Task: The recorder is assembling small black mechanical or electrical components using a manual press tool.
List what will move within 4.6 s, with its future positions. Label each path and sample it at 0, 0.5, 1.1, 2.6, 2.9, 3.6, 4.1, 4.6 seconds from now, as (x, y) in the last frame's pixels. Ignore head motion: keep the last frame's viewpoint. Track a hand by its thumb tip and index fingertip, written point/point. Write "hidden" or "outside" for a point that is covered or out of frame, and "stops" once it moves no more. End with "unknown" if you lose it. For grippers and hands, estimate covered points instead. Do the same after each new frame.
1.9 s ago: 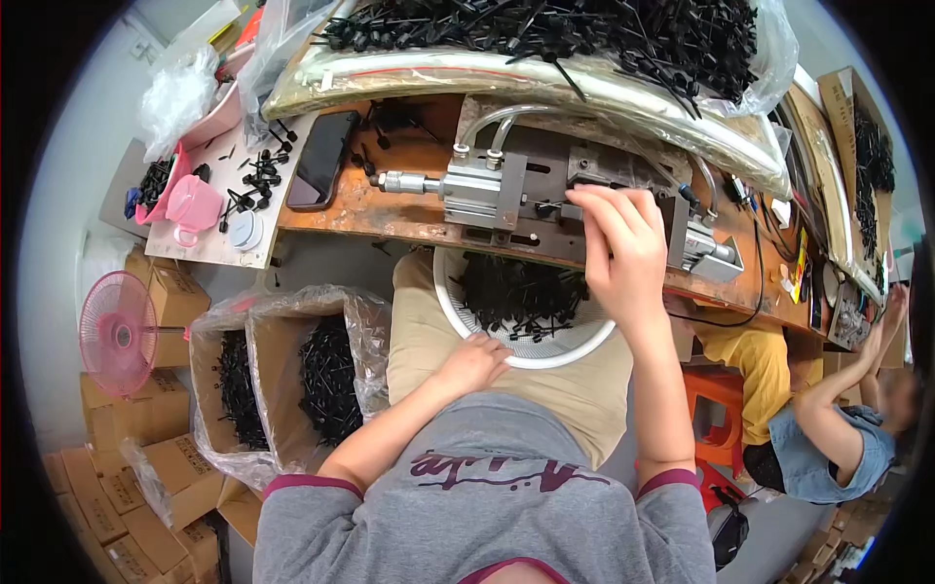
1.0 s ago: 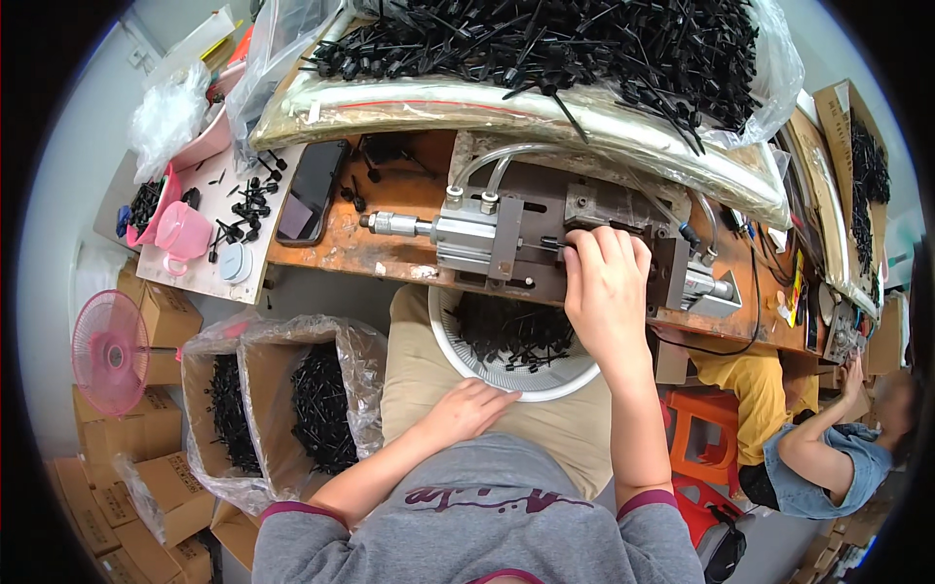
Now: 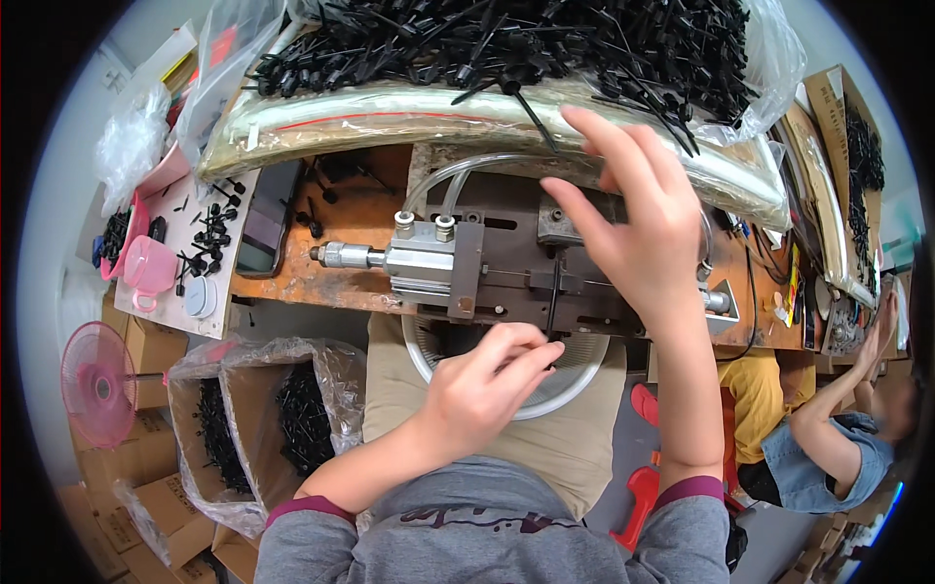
black plastic stem part: (554, 304) (558, 274) (556, 274) (561, 270) (557, 272) hidden hidden hidden
black plastic stem part: (527, 111) (581, 99) (673, 155) (730, 193) (666, 280) (558, 266) (561, 299) hidden
black plastic stem part: hidden hidden hidden hidden hidden (540, 24) (571, 199) (559, 274)
left hand: (542, 374)/(551, 348) (545, 349)/(552, 328) (546, 349)/(552, 331) (548, 351)/(552, 328) (551, 361)/(558, 333) (543, 28)/(537, 11) (544, 266)/(578, 206) (542, 356)/(552, 333)
right hand: (565, 184)/(572, 132) (616, 122)/(618, 108) (751, 171)/(732, 150) (691, 192)/(697, 157) (629, 326)/(677, 267) (551, 344)/(558, 330) (605, 258)/(618, 226) (525, 43)/(552, 34)

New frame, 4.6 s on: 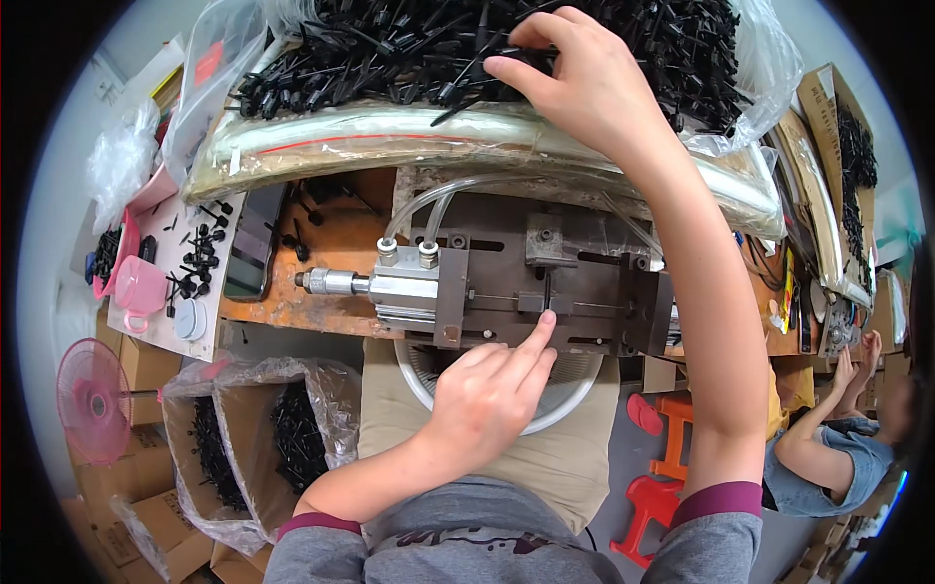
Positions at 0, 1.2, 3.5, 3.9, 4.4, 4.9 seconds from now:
black plastic stem part: (523, 60) (547, 296) hidden hidden hidden hidden
black plastic stem part: hidden hidden hidden (582, 101) (622, 107) (698, 179)
left hand: (532, 378)/(542, 356) (444, 80)/(442, 64) (541, 401)/(553, 368) (533, 376)/(540, 353) (534, 373)/(540, 353) (542, 379)/(547, 350)
right hand: (507, 56)/(535, 46) (538, 375)/(552, 360) unknown

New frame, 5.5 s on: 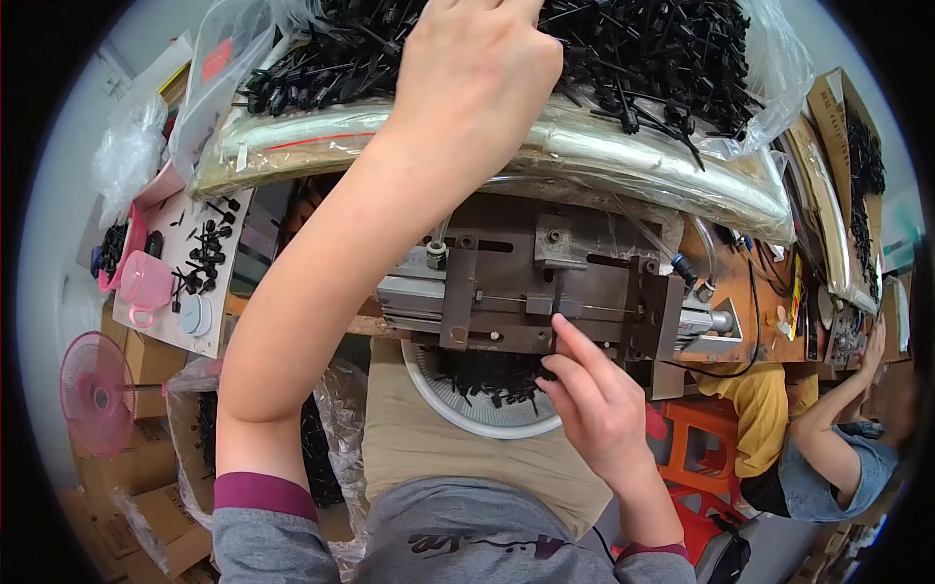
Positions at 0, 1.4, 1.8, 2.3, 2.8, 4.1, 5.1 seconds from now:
black plastic stem part: hidden (557, 324) (549, 302) (554, 290) (555, 290) hidden hidden
bunch of black plastic stem parts: hidden (626, 106) (626, 106) (629, 115) (673, 71) (608, 370) (634, 384)
black plastic stem part: hidden hidden hidden hidden hidden (574, 353) (556, 294)
left hand: (529, 70)/(524, 66) (550, 399)/(553, 367) (539, 391)/(541, 368) (545, 375)/(549, 354) (544, 375)/(547, 357) (560, 417)/(569, 383) (537, 378)/(548, 355)
right hand: (549, 383)/(557, 362) (650, 114)/(625, 85) (662, 130)/(631, 81) (651, 129)/(618, 98) (661, 91)/(652, 68) (589, 371)/(601, 358) (645, 394)/(650, 380)

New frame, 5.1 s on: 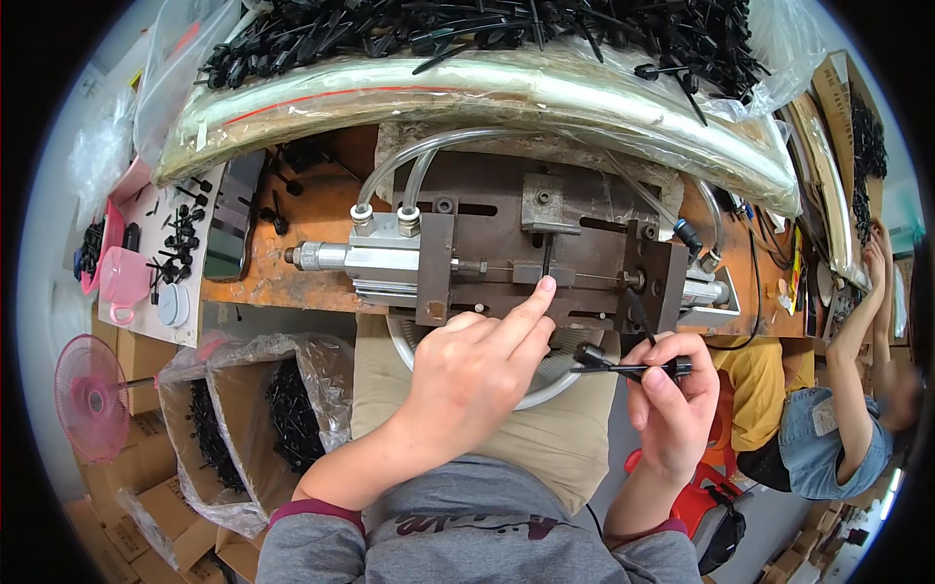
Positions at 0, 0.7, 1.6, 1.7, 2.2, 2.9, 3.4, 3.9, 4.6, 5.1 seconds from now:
bunch of black plastic stem parts: (636, 362) (687, 352) (599, 355) (598, 347) (671, 368) (581, 325) (546, 258) hidden hidden hidden
black plastic stem part: (548, 261) (537, 282) (541, 299) hidden hidden hidden hidden hidden hidden hidden
black plastic stem part: hidden hidden hidden (590, 391) (546, 264) (540, 303) hidden hidden hidden hidden
bunch of black plastic stem parts: hidden hidden hidden hidden hidden hidden hidden hidden (587, 46) (657, 59)
left hand: (528, 354)/(540, 329) (520, 369)/(534, 342) (585, 436)/(587, 394) (576, 428)/(578, 389) (531, 353)/(537, 326) (514, 398)/(521, 369) (528, 461)/(529, 417) (523, 461)/(521, 428) stops
right hand: (647, 373)/(652, 357) (675, 366)/(692, 348) (580, 390)/(587, 359) (576, 381)/(585, 352) (618, 413)/(678, 333) (556, 383)/(563, 350) (540, 352)/(540, 322) (560, 127)/(574, 96) (567, 50)/(568, 38) (649, 60)/(641, 35)

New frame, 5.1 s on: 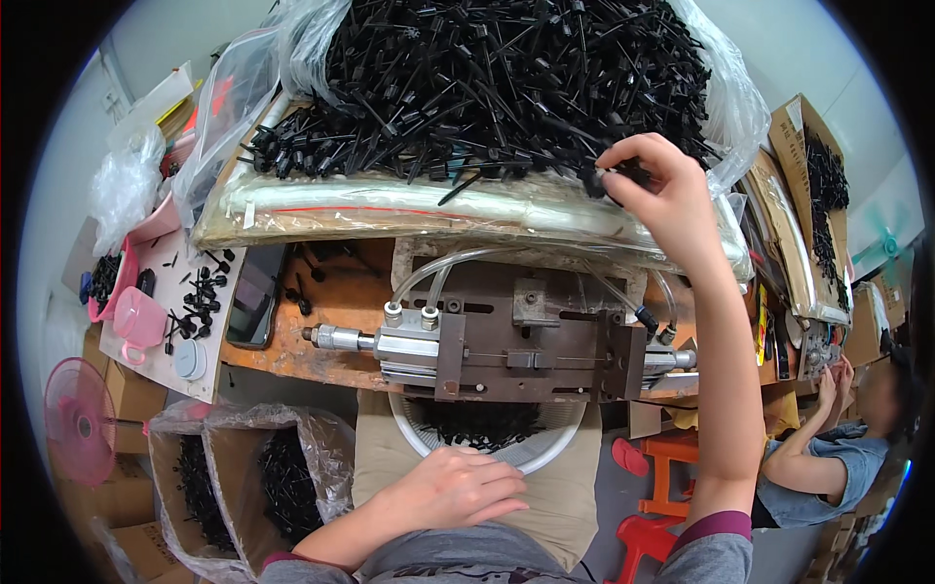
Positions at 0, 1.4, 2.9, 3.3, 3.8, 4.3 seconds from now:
bunch of black plastic stem parts: (619, 177) (597, 365) (573, 392) (619, 398) (625, 404) (579, 412)
black plastic stem part: hidden hidden (549, 404) (532, 360) (533, 349) hidden
left hand: (520, 508)/(515, 490) (559, 461)/(570, 429) (553, 447)/(568, 417) (527, 432)/(537, 405) (525, 424)/(530, 398) (559, 451)/(568, 419)
right hand: (613, 179)/(608, 157) (575, 385)/(584, 361) (561, 439)/(569, 412) (604, 424)/(612, 396) (624, 429)/(627, 403) (571, 440)/(576, 409)

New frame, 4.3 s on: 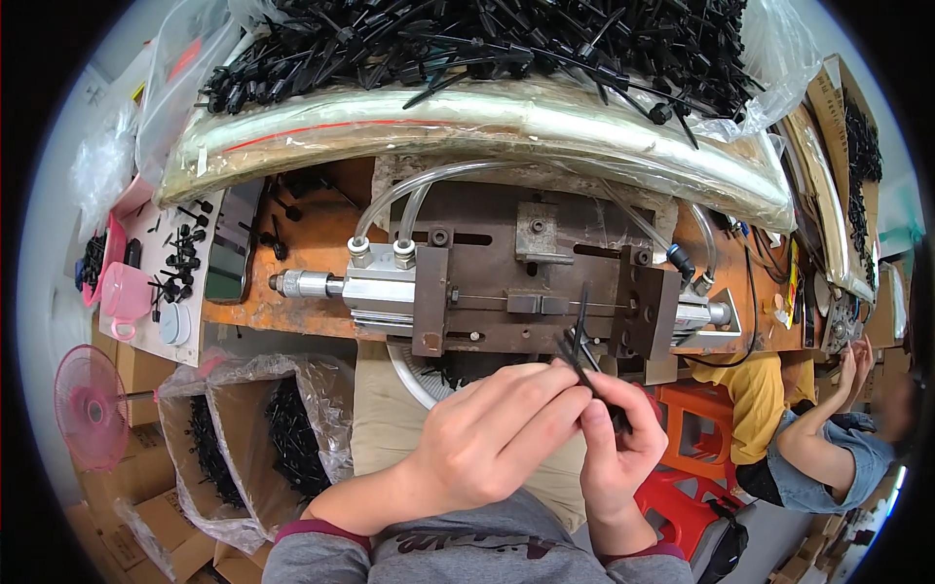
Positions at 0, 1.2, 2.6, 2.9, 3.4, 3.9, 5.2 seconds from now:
bunch of black plastic stem parts: (593, 372) (599, 400) (626, 374) (559, 331) (539, 293) (539, 287) hidden
black plastic stem part: (579, 333) (535, 310) hidden hidden hidden hidden hidden
bunch of black plastic stem parts: hidden hidden hidden hidden (656, 107) (768, 83) (679, 388)
left hand: (567, 420)/(580, 386) (562, 436)/(575, 379) (553, 426)/(566, 394) (540, 421)/(551, 384) (522, 382)/(528, 359) (529, 375)/(534, 354) (532, 376)/(535, 350)
right hand: (582, 406)/(590, 369) (642, 423)/(607, 419) (607, 388)/(621, 365) (686, 252)/(691, 219) (689, 108)/(649, 79) (723, 91)/(723, 88) (653, 376)/(642, 351)

